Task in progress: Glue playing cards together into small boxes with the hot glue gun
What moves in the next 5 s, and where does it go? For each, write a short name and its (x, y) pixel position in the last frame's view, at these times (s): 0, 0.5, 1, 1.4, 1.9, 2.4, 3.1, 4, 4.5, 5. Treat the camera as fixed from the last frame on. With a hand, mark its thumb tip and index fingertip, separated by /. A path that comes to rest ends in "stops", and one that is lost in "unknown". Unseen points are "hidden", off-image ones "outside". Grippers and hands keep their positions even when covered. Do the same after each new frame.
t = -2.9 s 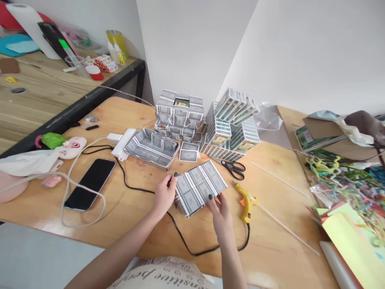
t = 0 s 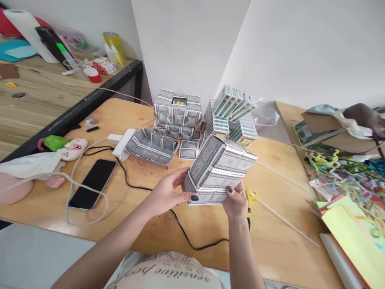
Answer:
shallow box made of playing cards: (220, 171) (220, 172) (219, 176) (199, 174) (195, 178) (196, 185) (198, 187) (197, 168) (198, 167) (193, 168)
single red-suit playing card: (188, 153) (188, 153) (188, 153) (188, 153) (188, 153) (188, 153) (187, 153) (220, 159) (223, 160) (206, 165)
left hand: (196, 197)/(196, 169) (197, 202)/(196, 173) (193, 201)/(193, 174) (183, 194)/(185, 172) (178, 191)/(185, 169) (179, 198)/(188, 174) (179, 199)/(188, 176) (192, 181)/(197, 168) (188, 186)/(195, 179) (196, 185)/(200, 184)
right hand: (229, 188)/(234, 168) (228, 189)/(234, 168) (223, 190)/(223, 182) (211, 186)/(212, 174) (212, 189)/(210, 184) (221, 158)/(218, 161) (192, 160)/(185, 150) (225, 166)/(222, 155) (223, 169)/(223, 154) (209, 164)/(209, 168)

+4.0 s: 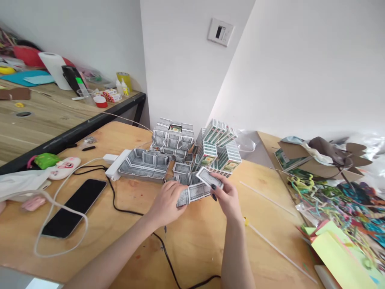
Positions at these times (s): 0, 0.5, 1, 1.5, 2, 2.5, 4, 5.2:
single red-suit playing card: (209, 179) (211, 180) (198, 185) (198, 184) (197, 188) (198, 198) (191, 201) (193, 214)
left hand: (184, 202)/(189, 188) (179, 208)/(186, 200) (187, 207)/(191, 206) (167, 189)/(168, 188) (168, 193)/(175, 185) (175, 205)/(182, 205) (175, 206)/(185, 205) (182, 206)/(186, 207)
right hand: (214, 186)/(211, 176) (212, 189)/(213, 175) (200, 185)/(200, 189) (201, 184)/(203, 190) (200, 187)/(199, 189) (203, 200)/(204, 198) (201, 206)/(196, 200) (200, 211)/(192, 213)

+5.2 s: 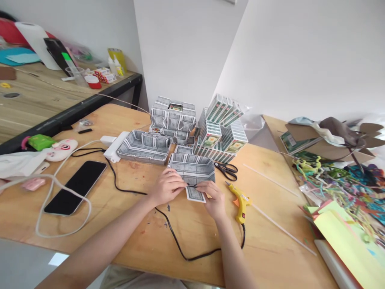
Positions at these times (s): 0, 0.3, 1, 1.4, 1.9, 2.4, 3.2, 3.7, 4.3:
single red-suit playing card: (196, 193) (194, 197) (194, 196) (192, 200) (192, 201) (191, 198) (190, 192) (189, 187) hidden
left hand: (184, 186)/(188, 188) (184, 187)/(187, 188) (182, 187)/(187, 190) (190, 188)/(191, 186) (192, 189)/(190, 188) (192, 188)/(191, 189) (189, 184)/(191, 188) (185, 182)/(186, 185) (167, 169)/(169, 173)
right hand: (203, 191)/(195, 192) (201, 190)/(195, 195) (200, 190)/(194, 193) (199, 192)/(193, 195) (199, 192)/(192, 185) (196, 190)/(191, 187) (197, 185)/(193, 189) (209, 185)/(210, 182) (203, 192)/(207, 171)

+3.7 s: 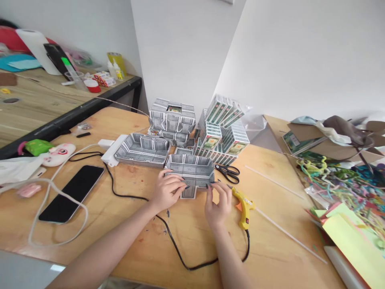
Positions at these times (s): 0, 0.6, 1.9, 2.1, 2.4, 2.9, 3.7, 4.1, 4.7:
shallow box made of playing cards: (189, 171) (187, 179) (196, 189) stops
single red-suit playing card: (189, 191) hidden (176, 180) stops
left hand: (184, 186)/(186, 189) (165, 173)/(167, 177) (175, 186)/(181, 174) (175, 185)/(182, 175) (177, 185)/(184, 176) (176, 185)/(178, 171) (177, 183)/(179, 171) (177, 184)/(178, 172) (176, 186)/(176, 175)
right hand: (210, 190)/(211, 186) (203, 197)/(207, 175) (208, 191)/(214, 179) (210, 191)/(214, 179) (210, 191)/(214, 178) (209, 189)/(212, 179) stops

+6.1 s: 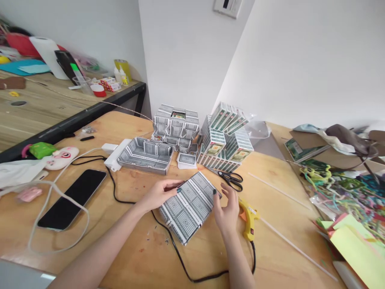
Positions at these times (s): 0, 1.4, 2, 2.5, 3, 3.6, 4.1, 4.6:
shallow box made of playing cards: (189, 206) (192, 199) (191, 201) stops
left hand: (181, 190)/(185, 182) (191, 176)/(198, 175) (191, 176)/(196, 176) (192, 174)/(194, 177) (192, 174)/(197, 173) unknown
right hand: (217, 194)/(221, 186) (201, 176)/(196, 176) (200, 175)/(191, 176) (199, 175)/(191, 175) (201, 175)/(193, 176) (201, 176)/(193, 175) (204, 177)/(193, 176) (204, 178)/(195, 178)

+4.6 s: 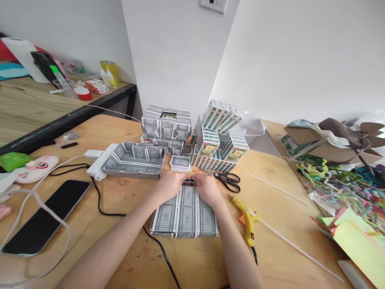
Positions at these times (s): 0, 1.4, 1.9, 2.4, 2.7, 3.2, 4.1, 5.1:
left hand: (185, 179)/(191, 180) (183, 180)/(189, 183) (184, 180)/(184, 186) (184, 176)/(186, 180) (184, 177)/(187, 177) (184, 178)/(187, 179) (182, 179)/(186, 183) (184, 179)/(189, 183)

